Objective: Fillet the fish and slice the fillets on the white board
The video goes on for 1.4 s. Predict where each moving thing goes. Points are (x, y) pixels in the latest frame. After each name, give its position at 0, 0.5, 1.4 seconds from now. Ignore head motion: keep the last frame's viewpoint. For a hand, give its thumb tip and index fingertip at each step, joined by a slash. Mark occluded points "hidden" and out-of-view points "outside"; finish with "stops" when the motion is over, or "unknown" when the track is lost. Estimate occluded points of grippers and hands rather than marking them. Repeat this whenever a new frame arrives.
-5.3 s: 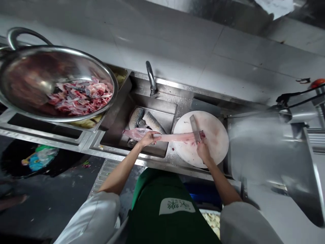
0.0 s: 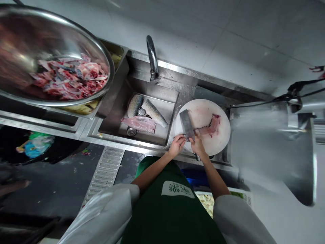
steel cleaver: (187, 126) (226, 135) (211, 128)
pink fish backbone strip: (203, 130) (206, 130) (207, 123)
left hand: (186, 142)/(187, 141) (196, 134)/(198, 129) (209, 134)/(209, 124)
right hand: (190, 139)/(189, 139) (227, 148)/(226, 148) (206, 139)/(205, 142)

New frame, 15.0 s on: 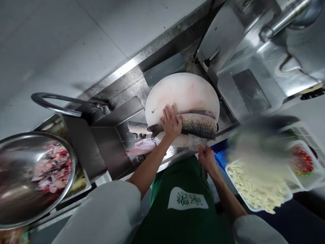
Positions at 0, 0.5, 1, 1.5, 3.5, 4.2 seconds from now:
steel cleaver: (197, 141) (192, 139) (187, 137) (186, 138) (164, 122) (153, 107)
headless grey fish: (187, 125) (183, 127) (181, 121) (180, 120) (172, 126) (172, 126)
skin-on fish fillet: hidden hidden hidden hidden (147, 111) (147, 129)
left hand: (179, 116)/(172, 106) (167, 118)/(162, 109) (167, 118)/(163, 107) (162, 122)/(158, 113) (140, 123)/(133, 117) (146, 126)/(145, 127)

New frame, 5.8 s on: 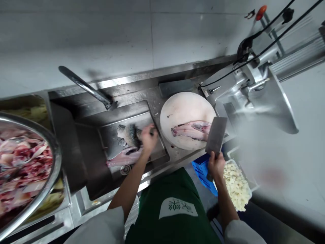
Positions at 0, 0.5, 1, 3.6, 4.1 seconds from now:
steel cleaver: (216, 136) (239, 148) (222, 141) (208, 138) (206, 136)
headless grey fish: (193, 130) (199, 131) (204, 132) (196, 131) (194, 128)
skin-on fish fillet: (133, 136) (150, 134) stops
right hand: (212, 151)/(211, 155) (237, 160)/(234, 164) (225, 151)/(224, 154) (209, 147)/(212, 151) (206, 144)/(208, 148)

